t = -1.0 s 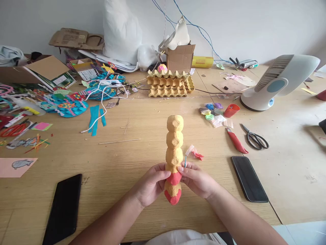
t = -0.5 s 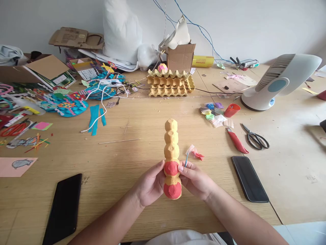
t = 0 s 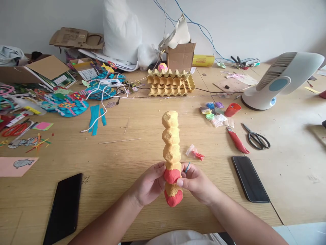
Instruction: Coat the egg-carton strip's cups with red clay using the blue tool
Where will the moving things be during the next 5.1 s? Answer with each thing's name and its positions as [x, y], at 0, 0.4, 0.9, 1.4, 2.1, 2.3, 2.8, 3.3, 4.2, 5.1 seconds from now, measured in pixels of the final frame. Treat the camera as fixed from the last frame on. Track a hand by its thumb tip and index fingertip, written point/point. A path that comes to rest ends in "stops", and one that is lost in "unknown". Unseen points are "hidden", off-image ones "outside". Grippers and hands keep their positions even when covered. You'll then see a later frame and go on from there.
left hand: [165, 164]/[177, 169] [166, 165]/[178, 171] [167, 166]/[177, 172] [168, 167]/[174, 171] [167, 167]/[173, 171] [167, 167]/[173, 170] [167, 167]/[174, 170] [167, 167]/[174, 170] [169, 165]/[175, 168] [175, 179]/[176, 165]
right hand: [177, 184]/[178, 176] [175, 185]/[179, 179] [177, 180]/[180, 177] [178, 176]/[178, 176] [177, 177]/[177, 178] [179, 173]/[177, 178] [178, 173]/[176, 177] [179, 173]/[175, 178] [179, 169]/[175, 176] [181, 164]/[174, 172]

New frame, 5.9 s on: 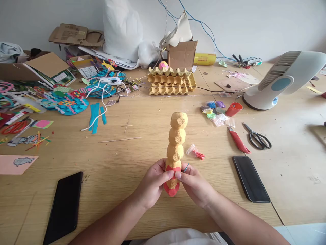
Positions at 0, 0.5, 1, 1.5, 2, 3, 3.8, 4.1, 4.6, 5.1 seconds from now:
yellow egg-carton strip with red clay: [175, 154] [175, 155] [175, 155] [176, 156] [174, 157] [167, 156] [171, 164] [172, 164] stops
thin blue sculpting tool: [186, 167] [187, 167] [187, 166] [187, 165] [188, 162] [200, 158] [197, 173] [198, 173] [195, 177] [196, 178]
left hand: [174, 170]/[176, 166] [172, 168]/[174, 166] [170, 169]/[175, 166] [170, 166]/[176, 165] [169, 161]/[175, 163] [161, 155]/[167, 157] [163, 158]/[174, 165] [166, 160]/[175, 165] [167, 162]/[177, 169] [166, 164]/[175, 170]
right hand: [176, 171]/[174, 174] [178, 169]/[177, 174] [177, 169]/[175, 174] [178, 167]/[175, 171] [180, 162]/[174, 168] [200, 146]/[191, 155] [181, 176]/[183, 177] [182, 176]/[187, 179] [180, 178]/[188, 180] [181, 175]/[188, 180]

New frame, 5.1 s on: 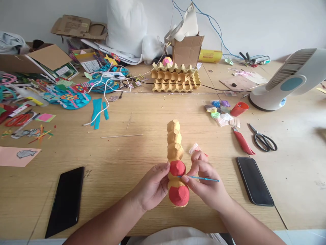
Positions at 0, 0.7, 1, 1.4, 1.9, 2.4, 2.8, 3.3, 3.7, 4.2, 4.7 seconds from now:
thin blue sculpting tool: [200, 178] [205, 167] [204, 169] [201, 170] [198, 176] [197, 178] [196, 181] [197, 181] [196, 180] [200, 181] [194, 177]
right hand: [184, 175]/[191, 180] [191, 171]/[193, 172] [190, 172]/[194, 173] [191, 171]/[191, 172] [186, 173]/[190, 181] [186, 174]/[190, 181] [187, 176]/[188, 181] [186, 176]/[187, 181] [186, 176]/[188, 181] [187, 179]/[188, 183] [184, 177]/[187, 183]

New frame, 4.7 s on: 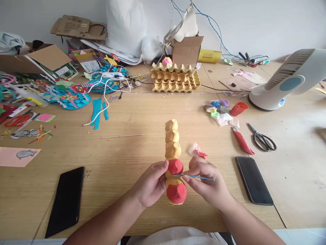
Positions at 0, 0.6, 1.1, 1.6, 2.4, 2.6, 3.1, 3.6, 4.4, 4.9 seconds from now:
thin blue sculpting tool: [194, 177] [195, 169] [196, 171] [195, 173] [195, 171] [195, 172] [196, 173] [197, 173] [196, 172] [199, 176]
left hand: [168, 160]/[176, 168] [165, 155]/[174, 166] [171, 169]/[176, 166] [171, 171]/[176, 167] [170, 169]/[175, 166] [170, 168]/[175, 167] [165, 163]/[176, 168] [172, 164]/[174, 172] [167, 160]/[177, 168] [169, 162]/[174, 174]
right hand: [184, 176]/[187, 183] [185, 167]/[181, 171] [183, 169]/[180, 168] [181, 170]/[179, 172] [181, 169]/[178, 170] [181, 170]/[179, 172] [182, 171]/[179, 172] [176, 179]/[184, 179] [181, 172]/[180, 170] [180, 173]/[183, 180]

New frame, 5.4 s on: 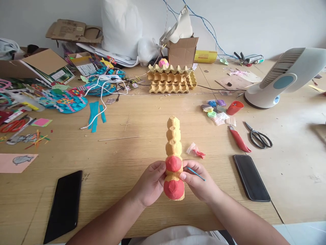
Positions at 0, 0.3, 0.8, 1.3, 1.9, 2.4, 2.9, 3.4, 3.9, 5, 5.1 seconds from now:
yellow egg-carton strip with red clay: [174, 159] [176, 160] [177, 158] [179, 159] [178, 157] [179, 153] [174, 157] [175, 156] stops
thin blue sculpting tool: [195, 173] [195, 174] [194, 172] [194, 175] [204, 174] [202, 172] [195, 168] hidden hidden [199, 171] [200, 172]
left hand: [167, 162]/[174, 170] [167, 163]/[172, 173] [168, 164]/[172, 171] [168, 165]/[172, 173] [168, 169]/[174, 175] [167, 168]/[177, 173] [171, 166]/[177, 168] [173, 164]/[179, 166] [172, 161]/[179, 165] [171, 164]/[175, 164] [172, 166]/[175, 164]
right hand: [180, 173]/[179, 171] [180, 170]/[179, 173] [181, 168]/[181, 170] [179, 172]/[181, 175] [186, 167]/[181, 173] [183, 169]/[180, 171] [178, 166]/[177, 170] [179, 163]/[175, 164] [181, 159]/[175, 164] [183, 161]/[180, 167] [183, 160]/[180, 167]

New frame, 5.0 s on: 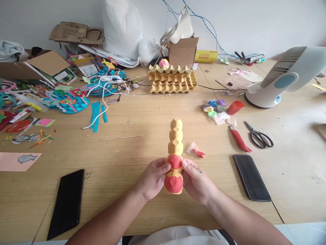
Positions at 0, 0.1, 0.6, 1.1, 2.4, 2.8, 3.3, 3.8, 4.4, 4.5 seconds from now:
thin blue sculpting tool: [199, 170] [199, 171] [198, 170] [199, 167] [201, 140] [187, 165] [191, 167] [200, 164] [201, 169] [201, 170]
small plastic bag of red clay: [196, 150] [196, 150] [196, 150] [196, 150] [193, 151] [177, 164] [178, 165] [177, 162] [178, 164] [178, 165]
left hand: [171, 164]/[175, 163] [171, 165]/[175, 164] [169, 162]/[177, 165] [164, 153]/[171, 154] [166, 155]/[169, 149] [170, 164]/[176, 161] [172, 165]/[175, 162] [168, 163]/[171, 157] [172, 166]/[175, 159] [172, 166]/[176, 160]
right hand: [182, 161]/[180, 167] [183, 160]/[180, 166] [183, 159]/[179, 165] [184, 154]/[178, 159] [190, 152]/[194, 145] [174, 171]/[174, 156] [178, 173]/[174, 155] [187, 158]/[187, 171] [183, 165]/[181, 166] [184, 165]/[181, 167]

